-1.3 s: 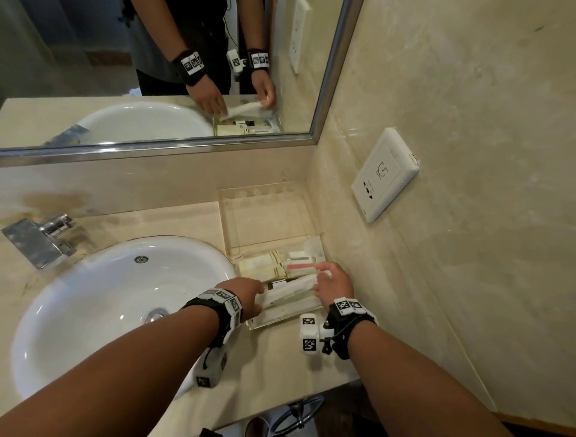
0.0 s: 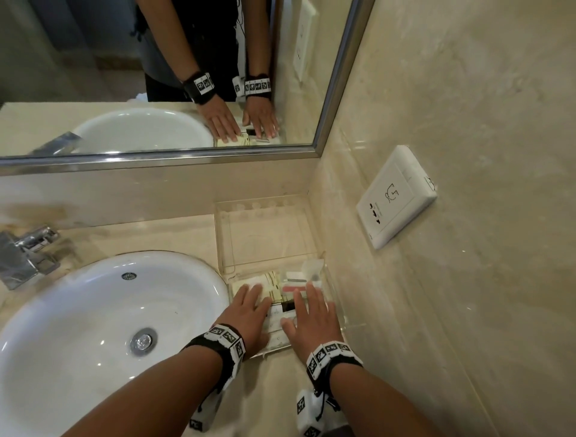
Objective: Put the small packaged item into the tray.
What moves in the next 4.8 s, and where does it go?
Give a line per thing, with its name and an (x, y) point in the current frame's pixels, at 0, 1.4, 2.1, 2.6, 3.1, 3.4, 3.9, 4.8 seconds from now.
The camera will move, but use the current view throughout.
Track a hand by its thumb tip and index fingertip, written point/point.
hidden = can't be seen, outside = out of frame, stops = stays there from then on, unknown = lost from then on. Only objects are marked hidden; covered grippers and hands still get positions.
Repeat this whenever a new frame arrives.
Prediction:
left hand: (268, 333)/(269, 294) (287, 310)/(282, 283) (296, 324)/(283, 286) (294, 321)/(281, 293) (288, 319)/(283, 285) (279, 326)/(274, 291) (262, 335)/(246, 292) (253, 367)/(237, 317)
right hand: (286, 317)/(298, 287) (287, 296)/(291, 272) (291, 288)/(291, 274) (290, 291)/(290, 276) (289, 293)/(294, 276) (288, 291)/(296, 274) (291, 310)/(299, 288) (307, 346)/(315, 327)

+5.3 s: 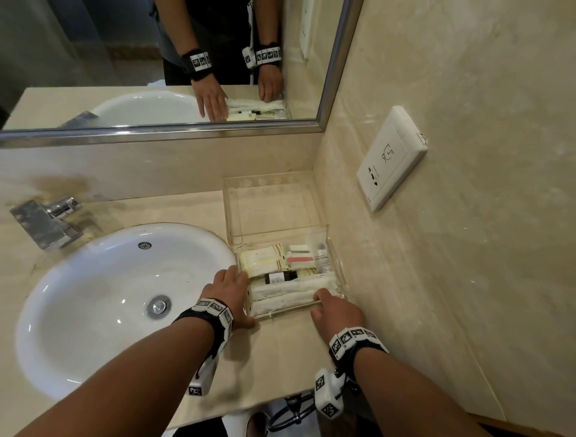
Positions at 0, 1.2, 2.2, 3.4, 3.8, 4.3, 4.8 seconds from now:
clear plastic toiletry tray: (287, 276) (285, 270) (280, 253) (278, 230) (276, 225) (276, 220) (275, 215)
left hand: (259, 325)/(246, 281) (259, 314)/(244, 264) (252, 291)/(235, 243) (244, 259)/(259, 243) (243, 252)/(260, 236) (235, 253)/(250, 244) (247, 244)/(245, 228)
right hand: (316, 305)/(315, 297) (325, 292)/(315, 301) (315, 275)/(306, 285) (308, 255)/(297, 265) (302, 236)/(295, 256) (302, 231)/(294, 252) (298, 222)/(292, 243)

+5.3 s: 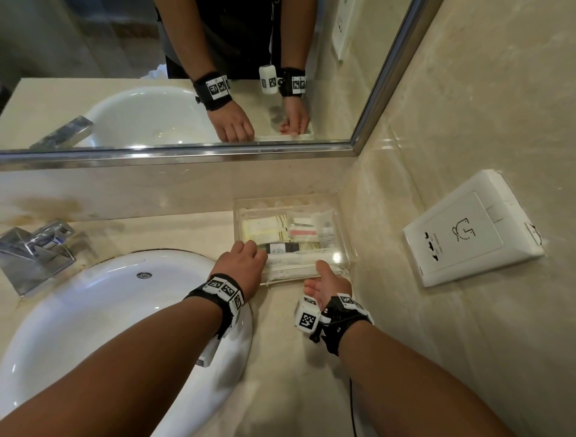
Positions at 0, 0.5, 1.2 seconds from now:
right hand: (315, 263)/(313, 278) (312, 258)/(309, 274) (309, 262)/(302, 272)

